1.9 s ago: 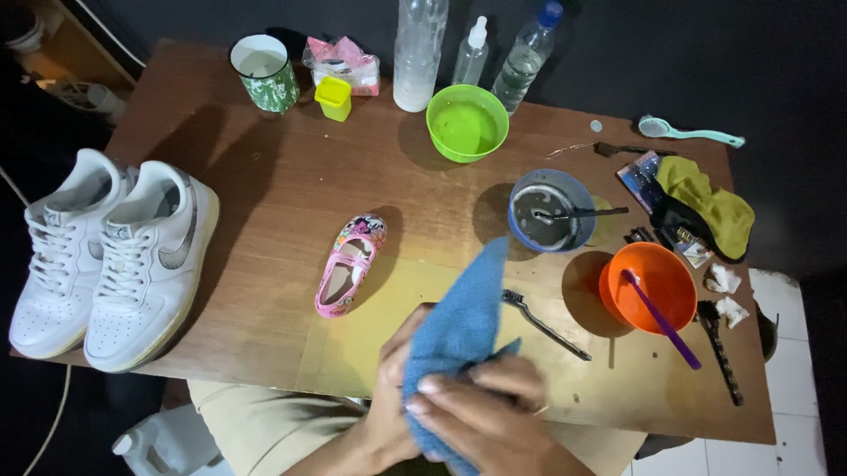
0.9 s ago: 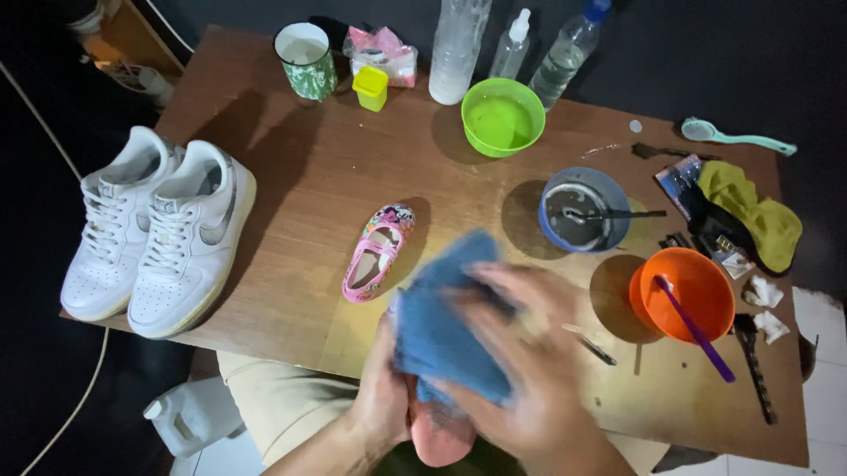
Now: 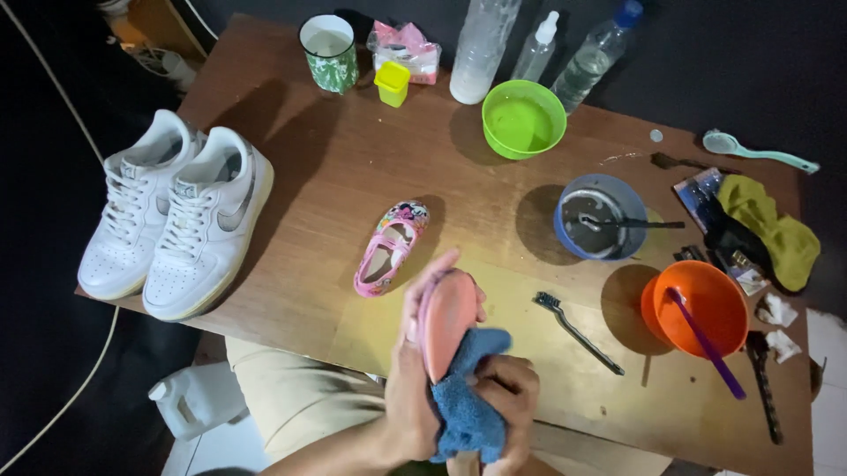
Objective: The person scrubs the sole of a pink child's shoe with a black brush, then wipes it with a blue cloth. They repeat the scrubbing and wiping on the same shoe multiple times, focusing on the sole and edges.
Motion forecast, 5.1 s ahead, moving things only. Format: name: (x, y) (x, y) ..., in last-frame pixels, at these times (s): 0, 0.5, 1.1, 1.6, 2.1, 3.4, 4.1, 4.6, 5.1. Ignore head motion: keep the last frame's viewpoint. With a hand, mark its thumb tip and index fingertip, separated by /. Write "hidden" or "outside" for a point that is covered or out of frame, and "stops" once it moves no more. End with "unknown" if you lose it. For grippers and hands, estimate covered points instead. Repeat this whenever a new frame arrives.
pink patterned child's shoe: (447, 328) (503, 372) (465, 362) (410, 337) (434, 395) (399, 407) (418, 359) (462, 391) (479, 415)
blue cloth: (470, 401) (633, 379) hidden (443, 405) (639, 368) (649, 335) stops
black scrubbing brush: (578, 335) (578, 335) (578, 335) (578, 335) (578, 335) (590, 241) (599, 235) (560, 350) (575, 371)
left hand: (446, 321)/(453, 257) (519, 415)/(506, 332) (486, 340)/(479, 289) (393, 274)/(431, 259) (398, 309)/(481, 332) (322, 399)/(422, 345) (434, 371)/(433, 325) (476, 399)/(495, 364) (500, 410)/(503, 375)
right hand: (451, 383)/(474, 398) (582, 389)/(584, 343) (581, 318)/(534, 291) (445, 448)/(411, 411) (636, 395)/(646, 363) (609, 252)/(609, 255) (654, 270)/(648, 255) (524, 409)/(544, 383) (558, 417)/(565, 398)

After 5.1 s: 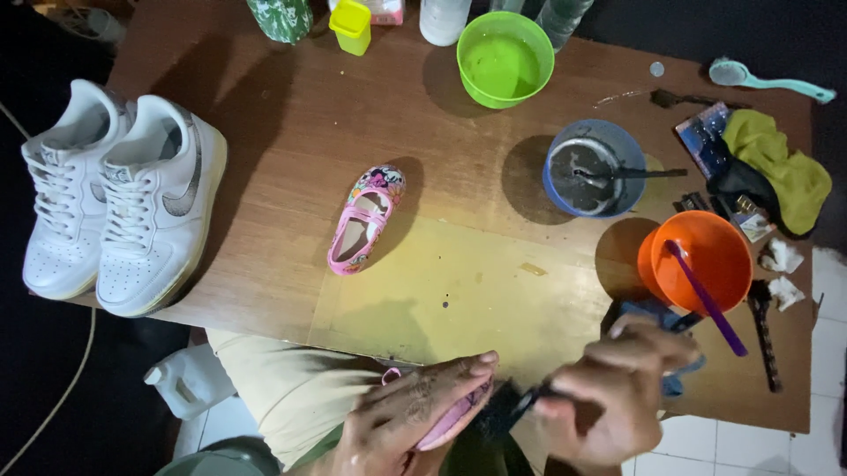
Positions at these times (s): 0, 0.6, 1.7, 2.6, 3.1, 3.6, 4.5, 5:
pink patterned child's shoe: (453, 414) (421, 405) (438, 420) (452, 405) (452, 402) (450, 396) (445, 399) (439, 405)
black scrubbing brush: (556, 387) (562, 412) (552, 417) (524, 404) (518, 381) (520, 349) (518, 346) (541, 332)
left hand: (479, 403)/(478, 369) (479, 436)/(493, 402) (434, 431)/(493, 384) (495, 420)/(502, 368) (480, 439)/(485, 358) (480, 427)/(481, 345) (455, 443)/(478, 410) (410, 382)/(470, 366)
right hand: (545, 409)/(554, 380) (534, 454)/(546, 424) (533, 446)/(547, 407) (520, 405)/(554, 376) (495, 415)/(513, 385) (478, 403)/(495, 374) (484, 372)/(501, 360) (492, 384)/(506, 369)

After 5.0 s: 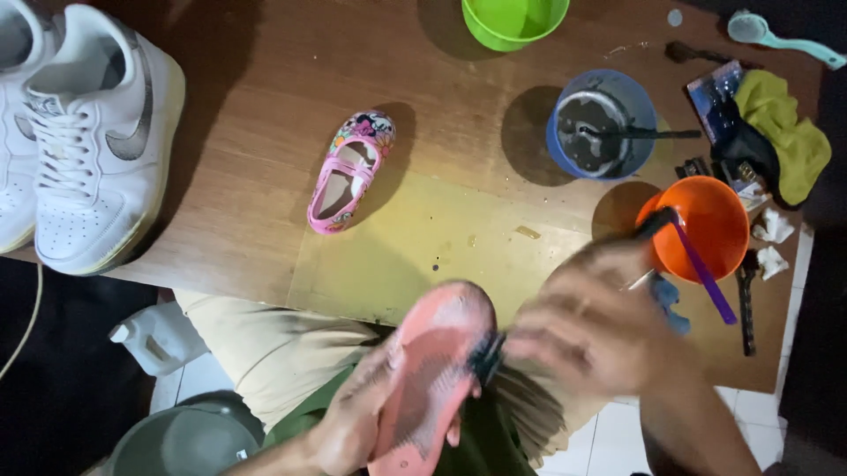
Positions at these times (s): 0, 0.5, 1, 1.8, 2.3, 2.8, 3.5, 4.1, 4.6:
pink patterned child's shoe: (431, 383) (431, 356) (421, 349) (410, 343) (436, 342) (413, 356) (405, 267) (470, 307) (456, 331)
blue cloth: (667, 304) (667, 304) (667, 304) (667, 304) (667, 304) (603, 322) (515, 346) (565, 293) (542, 284)
black scrubbing brush: (549, 311) (507, 347) (507, 367) (499, 399) (478, 380) (603, 298) (556, 398) (558, 394) (549, 376)
left hand: (403, 360)/(464, 341) (392, 305)/(450, 316) (389, 283)/(468, 291) (369, 265)/(452, 262) (410, 287)/(438, 316) (381, 279)/(457, 308) (342, 243)/(429, 224) (427, 363)/(475, 265) (430, 359)/(483, 284)
right hand: (493, 365)/(508, 349) (469, 407)/(469, 398) (482, 425)/(457, 433) (464, 422)/(489, 393) (426, 374)/(422, 366) (576, 291)/(591, 281) (526, 352)/(537, 319) (554, 281)/(543, 227) (517, 298)/(532, 255)

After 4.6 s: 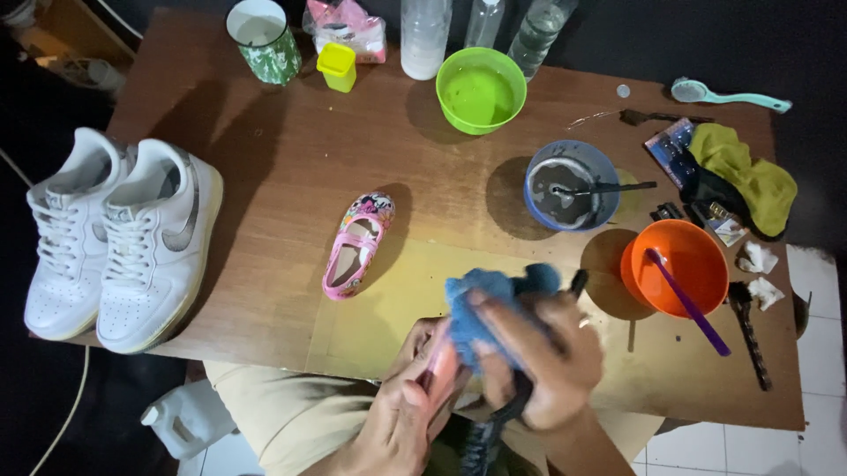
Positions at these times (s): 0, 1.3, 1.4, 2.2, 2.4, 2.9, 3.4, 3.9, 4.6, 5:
pink patterned child's shoe: (441, 364) (364, 327) (359, 334) (375, 363) (394, 365) (314, 317) (442, 257) (412, 266) stops
pink patterned child's shoe: (357, 246) (357, 246) (357, 246) (357, 246) (357, 246) (357, 246) (357, 246) (357, 246) (342, 249) (400, 308)
blue cloth: (490, 315) (399, 376) (404, 405) (468, 322) (456, 344) (501, 405) (549, 374) (568, 365) (604, 334) (619, 341)
black scrubbing brush: (516, 394) (455, 405) (467, 411) (505, 414) (510, 402) (548, 404) (592, 437) (601, 427) (611, 366) (618, 355)
left hand: (418, 386)/(462, 324) (312, 329)/(400, 302) (295, 317)/(406, 323) (396, 385)/(427, 336) (345, 330)/(414, 304) (204, 264)/(268, 219) (436, 302)/(442, 293) (338, 317)/(375, 291) (340, 245)/(345, 241) (372, 280)/(434, 295)
right hand: (485, 331)/(493, 296) (402, 399)/(384, 368) (408, 422)/(386, 400) (454, 392)/(446, 355) (473, 360)/(473, 312) (479, 414)/(467, 398) (547, 361)/(525, 347) (567, 349)/(547, 343) (589, 354)/(601, 322) (610, 362)/(621, 316)

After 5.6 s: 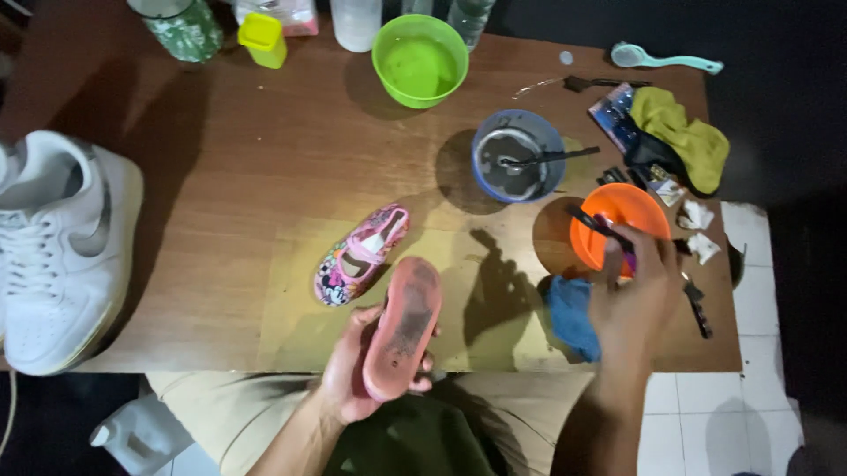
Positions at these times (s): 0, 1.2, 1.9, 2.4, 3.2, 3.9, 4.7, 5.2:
pink patterned child's shoe: (402, 329) (392, 317) (390, 326) (396, 328) (404, 332) (400, 330) (403, 337) (385, 347)
black scrubbing brush: (611, 234) (428, 348) (449, 356) (445, 363) (434, 360) (437, 371) (430, 401) (460, 395)
left hand: (384, 303)/(430, 316) (360, 312)/(395, 281) (355, 327)/(392, 285) (367, 330)/(400, 291) (375, 339)/(407, 303) (368, 352)/(386, 297) (364, 352)/(393, 302) (340, 359)/(385, 322)
right hand: (619, 241)/(617, 225) (405, 361)/(430, 360) (432, 364)/(441, 368) (417, 385)/(434, 366) (395, 414)/(417, 390) (403, 403)/(436, 390) (407, 410)/(431, 402) (438, 424)/(461, 404)

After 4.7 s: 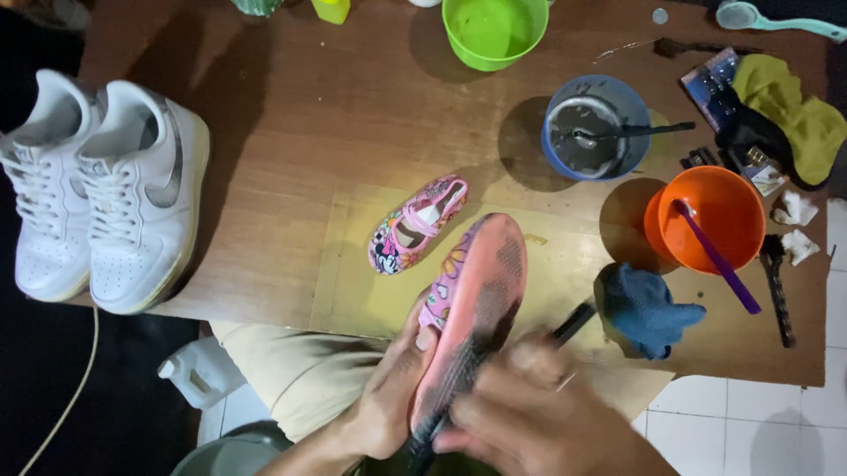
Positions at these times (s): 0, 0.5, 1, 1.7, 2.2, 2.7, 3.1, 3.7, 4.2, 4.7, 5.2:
pink patterned child's shoe: (468, 321) (450, 330) (460, 345) (453, 329) (463, 306) (455, 305) (455, 295) stops
black scrubbing brush: (492, 390) (519, 385) (569, 353) (527, 316) (624, 157) (616, 207) (510, 282) (509, 269) (510, 252) (516, 244) (505, 261)
left hand: (427, 332)/(454, 282) (402, 337)/(445, 302) (409, 356)/(466, 321) (414, 326)/(445, 293) (402, 301)/(429, 275) (453, 366)/(431, 302) (422, 327)/(424, 299) (414, 328)/(423, 308) (411, 326)/(424, 311) (412, 320)/(426, 307) (410, 317)/(428, 302)
right hand: (468, 396)/(493, 391) (496, 413)/(520, 394) (548, 364)/(580, 349) (490, 355)/(497, 336) (617, 160)/(616, 166) (610, 211)/(611, 198) (490, 284)/(496, 284) (470, 280)/(482, 283) (479, 264)/(484, 264) (471, 259)/(476, 264) (458, 275)/(470, 280)

